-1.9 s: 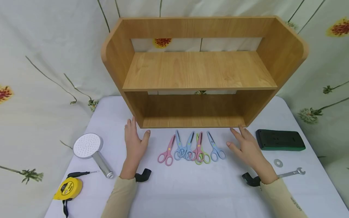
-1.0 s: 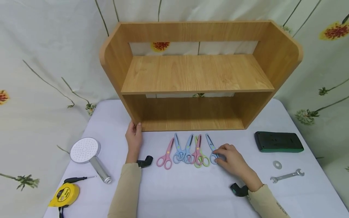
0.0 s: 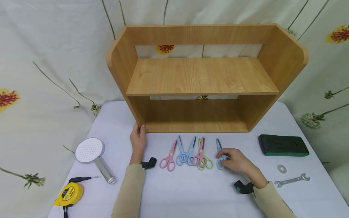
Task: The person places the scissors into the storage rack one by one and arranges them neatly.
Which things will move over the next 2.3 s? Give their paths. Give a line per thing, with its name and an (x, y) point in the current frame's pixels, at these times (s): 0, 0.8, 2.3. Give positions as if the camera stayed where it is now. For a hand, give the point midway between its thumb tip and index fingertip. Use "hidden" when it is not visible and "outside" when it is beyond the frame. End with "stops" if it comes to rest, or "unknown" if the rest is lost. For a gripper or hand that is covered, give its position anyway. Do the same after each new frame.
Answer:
light blue scissors: (221, 154) (205, 124) (142, 74)
right hand: (211, 160) (200, 133) (133, 80)

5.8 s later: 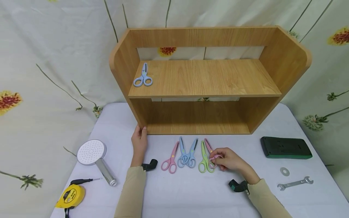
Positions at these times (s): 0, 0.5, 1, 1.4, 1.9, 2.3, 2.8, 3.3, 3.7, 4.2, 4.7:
pink scissors: (212, 153) (211, 151) (196, 117) (176, 76) (167, 75) stops
right hand: (205, 160) (202, 158) (189, 129) (165, 86) (156, 81) (156, 81) (157, 81) (177, 90) (201, 114) (201, 153) (200, 162)

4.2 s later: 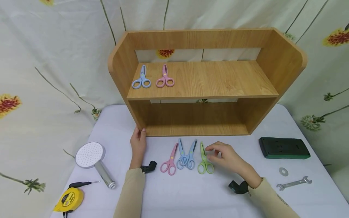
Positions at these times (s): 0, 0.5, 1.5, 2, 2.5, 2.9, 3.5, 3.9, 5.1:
green scissors: (204, 159) (204, 159) (209, 160) (209, 159) (204, 151) (202, 99) (188, 74) stops
right hand: (200, 154) (199, 164) (203, 165) (201, 166) (198, 156) (194, 105) (175, 79) (175, 78) (199, 91)

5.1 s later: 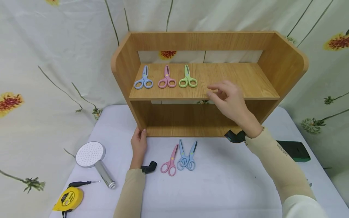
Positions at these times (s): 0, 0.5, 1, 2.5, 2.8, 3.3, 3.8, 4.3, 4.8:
light blue scissors: (191, 156) (191, 156) (191, 155) (201, 121) (208, 84) (207, 76) stops
right hand: (200, 92) (191, 141) (180, 160) (194, 125) (200, 90) (197, 78) (198, 78) (204, 79) (191, 130)

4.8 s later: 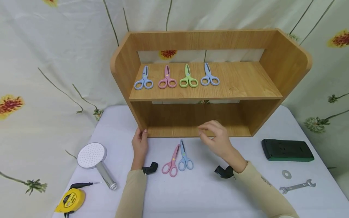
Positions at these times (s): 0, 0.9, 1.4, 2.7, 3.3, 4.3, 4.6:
light blue scissors: (184, 157) (184, 155) (189, 156) (195, 157) (201, 136) (226, 74) (226, 74)
right hand: (192, 130) (175, 160) (180, 161) (188, 162) (195, 141) (217, 76) (217, 76)

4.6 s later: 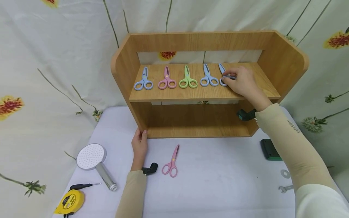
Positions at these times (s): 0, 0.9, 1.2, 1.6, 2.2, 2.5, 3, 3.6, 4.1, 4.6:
pink scissors: (172, 162) (172, 162) (172, 162) (172, 162) (174, 165) (174, 169) (175, 170) (175, 171) (183, 165) (211, 116)
right hand: (216, 76) (222, 75) (204, 113) (165, 163) (164, 172) (167, 175) (168, 176) (169, 175) (175, 169) (202, 121)

